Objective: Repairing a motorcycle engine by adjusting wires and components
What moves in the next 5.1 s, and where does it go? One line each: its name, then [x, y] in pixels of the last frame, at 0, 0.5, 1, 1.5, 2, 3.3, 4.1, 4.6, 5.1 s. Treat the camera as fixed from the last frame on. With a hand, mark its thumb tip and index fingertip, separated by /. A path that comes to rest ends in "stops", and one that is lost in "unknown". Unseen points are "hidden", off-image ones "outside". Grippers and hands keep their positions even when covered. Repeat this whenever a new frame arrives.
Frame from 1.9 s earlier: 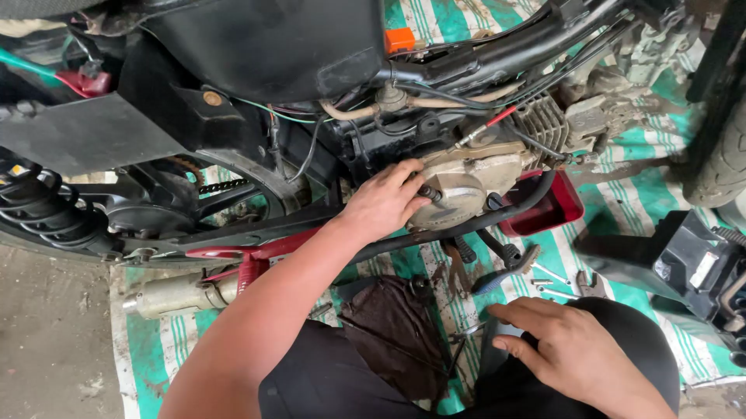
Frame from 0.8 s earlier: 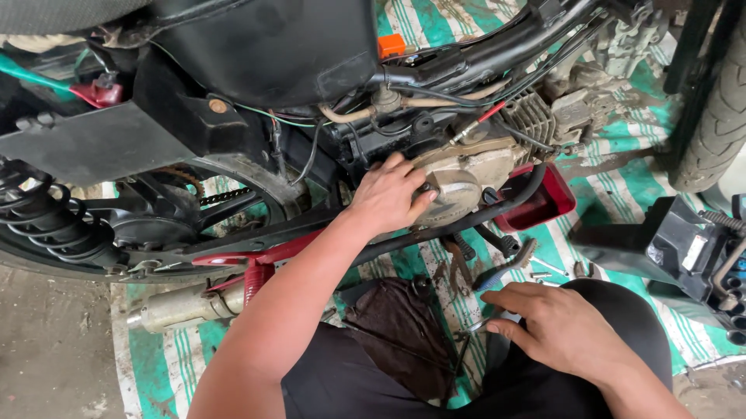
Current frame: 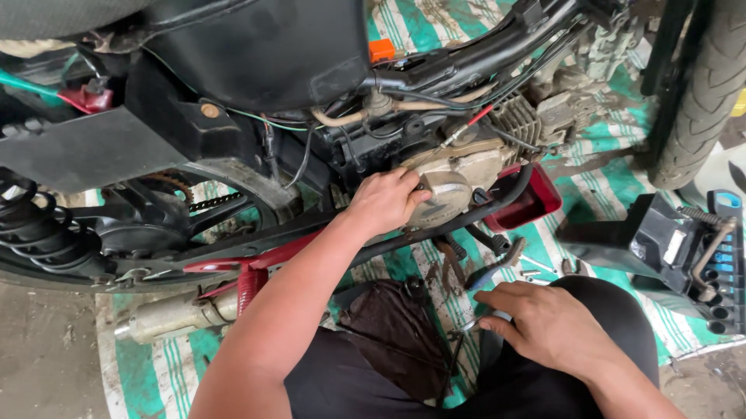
left hand: [429, 193]/[413, 183] [422, 186]/[412, 186] [405, 203]/[407, 176] [397, 180]/[405, 170] [401, 174]/[407, 172] [403, 172]/[404, 190] [399, 171]/[403, 187] [399, 167]/[402, 179] [402, 173]/[406, 184]
right hand: [480, 321]/[477, 297] [484, 324]/[480, 301] [493, 326]/[488, 302] [433, 212]/[435, 185] [424, 198]/[427, 187] [430, 191]/[424, 179] [419, 192]/[416, 187] stops

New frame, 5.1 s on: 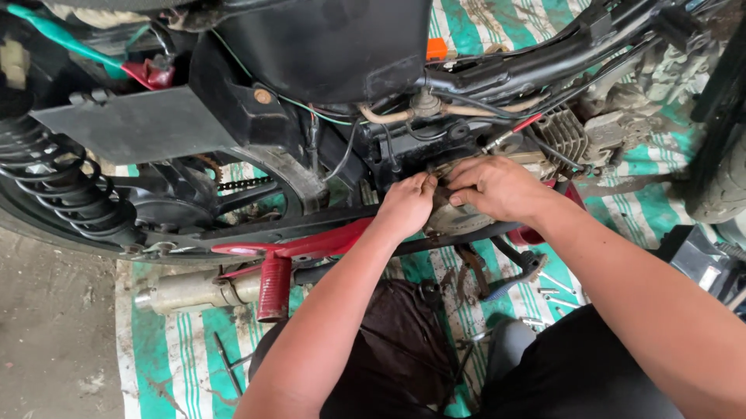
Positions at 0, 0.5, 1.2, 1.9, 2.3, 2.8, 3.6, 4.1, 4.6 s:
left hand: [434, 176]/[435, 188] [432, 171]/[432, 186] [433, 169]/[432, 181] [436, 171]/[425, 184] [450, 196]/[456, 183] [455, 203]/[456, 192] [454, 210]/[460, 190] [449, 205]/[459, 187] [451, 203]/[456, 192]
right hand: [449, 198]/[448, 191] [467, 179]/[455, 178] [516, 186]/[515, 183] [520, 193]/[520, 187] [525, 192]/[524, 184] [522, 192]/[523, 185] stops

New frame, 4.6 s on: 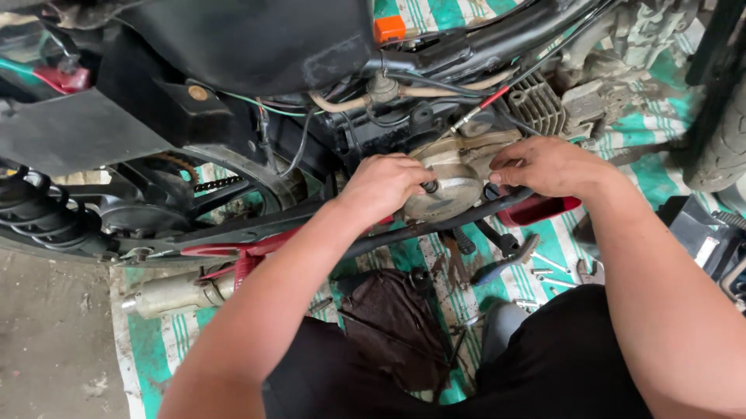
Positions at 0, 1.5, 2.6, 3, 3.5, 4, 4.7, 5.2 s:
left hand: [427, 191]/[431, 179] [418, 182]/[427, 164] [411, 162]/[414, 167] [404, 160]/[407, 175] [406, 163]/[409, 177] [403, 164]/[406, 180] [407, 163]/[412, 176] [401, 164]/[410, 173]
right hand: [494, 177]/[494, 167] [423, 192]/[425, 166] [408, 180]/[418, 179] [405, 179]/[415, 178] [418, 186]/[424, 181] [427, 175]/[433, 158] [425, 181]/[434, 175] [382, 120]/[401, 149]

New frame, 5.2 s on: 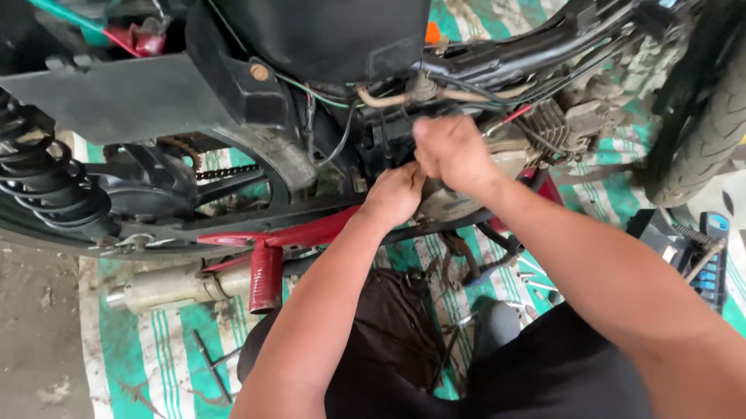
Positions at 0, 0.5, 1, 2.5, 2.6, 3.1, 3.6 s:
left hand: [422, 167]/[426, 177] [421, 167]/[421, 179] [420, 167]/[417, 183] [424, 172]/[425, 182] [423, 173]/[424, 183] [410, 174]/[415, 183] [413, 178]/[415, 189]
right hand: [416, 123]/[434, 153] [408, 141]/[418, 163] [403, 147]/[416, 166] [429, 179]/[434, 179] [429, 180]/[435, 179] [416, 186]/[427, 183] [423, 186]/[427, 186]

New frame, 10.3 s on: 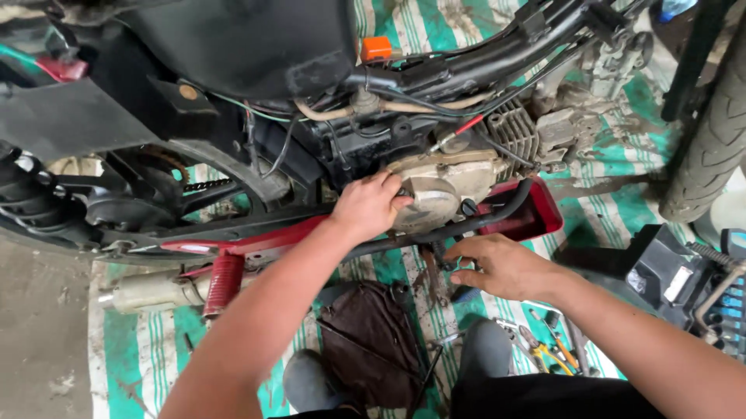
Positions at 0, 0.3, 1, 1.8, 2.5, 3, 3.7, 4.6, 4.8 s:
black metal rod: [367, 348] [367, 348] [367, 348] [367, 348] [367, 348] [382, 340] [401, 330] [451, 338] [475, 275]
left hand: [412, 199]/[397, 181] [411, 199]/[397, 184] [415, 198]/[400, 181] [405, 197]/[394, 181] [417, 214]/[386, 183] [432, 207]/[393, 172] [437, 212]/[403, 177] [390, 161]/[392, 173] [391, 164]/[396, 170]
right hand: [453, 275]/[445, 257] [439, 286]/[434, 267] [452, 284]/[446, 265] [584, 283]/[575, 274] [555, 337]/[563, 332] [523, 380]/[512, 368] [409, 335]/[409, 332] [490, 341]/[474, 333] [522, 301]/[499, 256]

